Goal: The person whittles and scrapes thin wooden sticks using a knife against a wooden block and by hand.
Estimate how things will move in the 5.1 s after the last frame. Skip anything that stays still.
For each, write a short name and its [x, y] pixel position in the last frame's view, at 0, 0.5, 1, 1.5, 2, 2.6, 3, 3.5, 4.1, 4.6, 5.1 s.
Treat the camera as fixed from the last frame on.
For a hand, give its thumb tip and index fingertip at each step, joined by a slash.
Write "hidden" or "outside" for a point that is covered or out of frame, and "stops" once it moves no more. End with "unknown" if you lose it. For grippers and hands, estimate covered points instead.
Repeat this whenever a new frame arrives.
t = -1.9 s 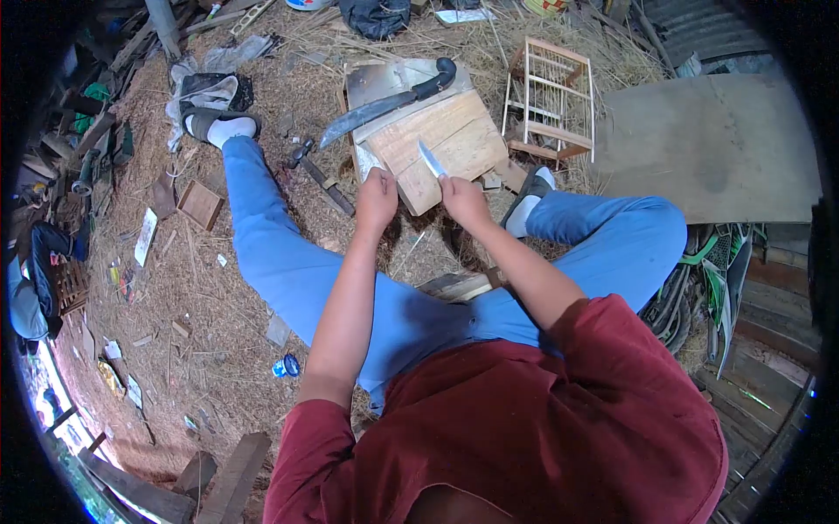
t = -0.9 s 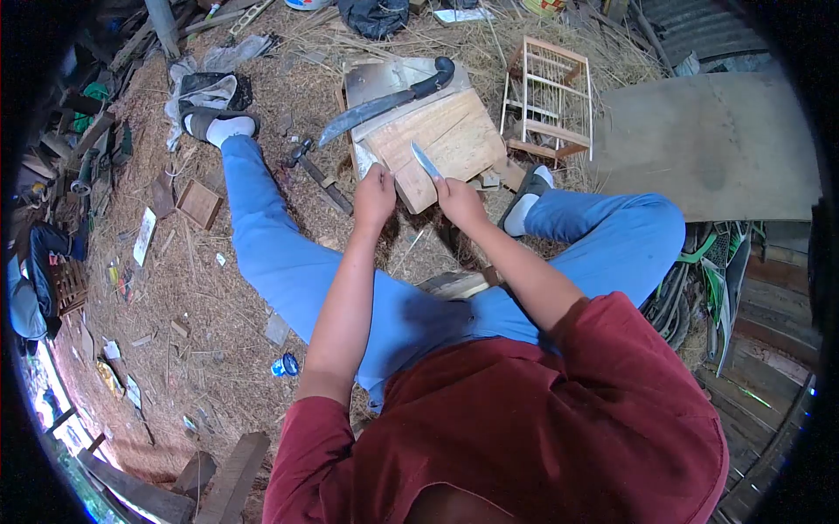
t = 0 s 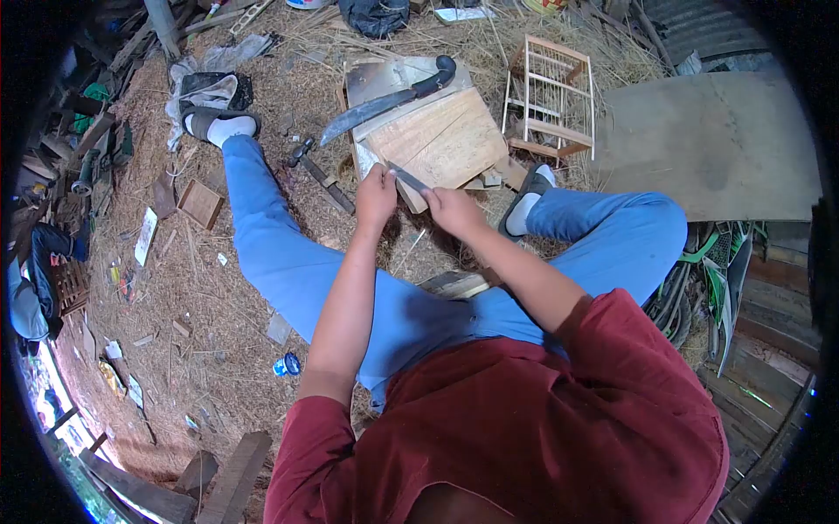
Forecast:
small knife with shiny blade: [416, 183] [418, 184] [417, 185] [444, 160] [442, 162] [434, 166] [429, 173] [416, 182] [424, 170] stops
right hand: [429, 187]/[436, 199] [430, 188]/[438, 200] [428, 190]/[434, 201] [451, 170]/[457, 184] [445, 177]/[450, 191] [436, 182]/[440, 195] [440, 180]/[446, 194] [430, 185]/[438, 196] [433, 177]/[441, 189] stops

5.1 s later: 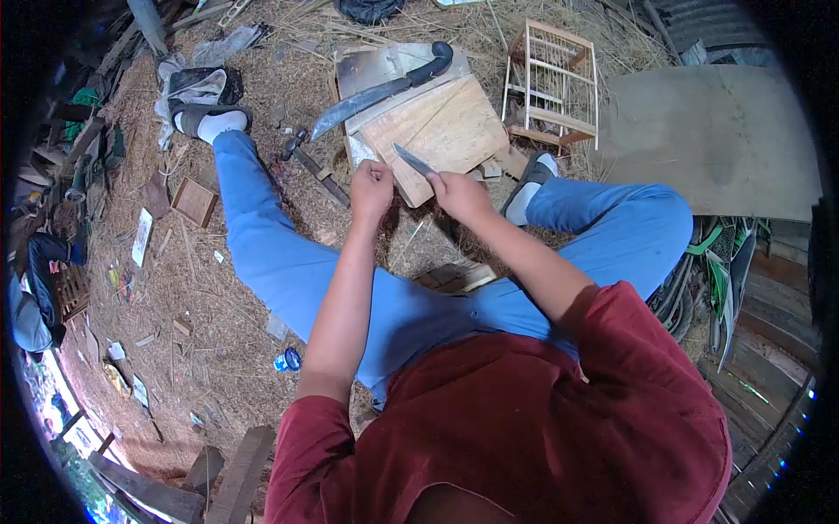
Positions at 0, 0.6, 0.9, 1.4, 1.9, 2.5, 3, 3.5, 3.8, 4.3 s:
small knife with shiny blade: [421, 165] [422, 158] [425, 154] [425, 155] [419, 162] [443, 136] [450, 123] [459, 144] stops
thin wooden stick: [423, 126] [423, 126] [423, 126] [425, 126] [423, 126] [422, 131] [380, 105] [438, 72] [511, 73] [573, 93]
left hand: [387, 167]/[385, 171] [388, 166]/[385, 170] [390, 168]/[387, 171] [391, 166]/[388, 170] [390, 166]/[387, 170] [390, 167]/[386, 171] [347, 166]/[346, 170] [363, 173]/[360, 175] [388, 189]/[383, 188] [432, 223]/[429, 211]
right hand: [435, 170]/[444, 183] [429, 168]/[436, 182] [431, 169]/[438, 184] [431, 168]/[438, 180] [430, 171]/[437, 183] [448, 152]/[453, 165] [455, 156]/[463, 135] [451, 99]/[442, 92] [479, 107]/[468, 104] [539, 135]/[522, 135]

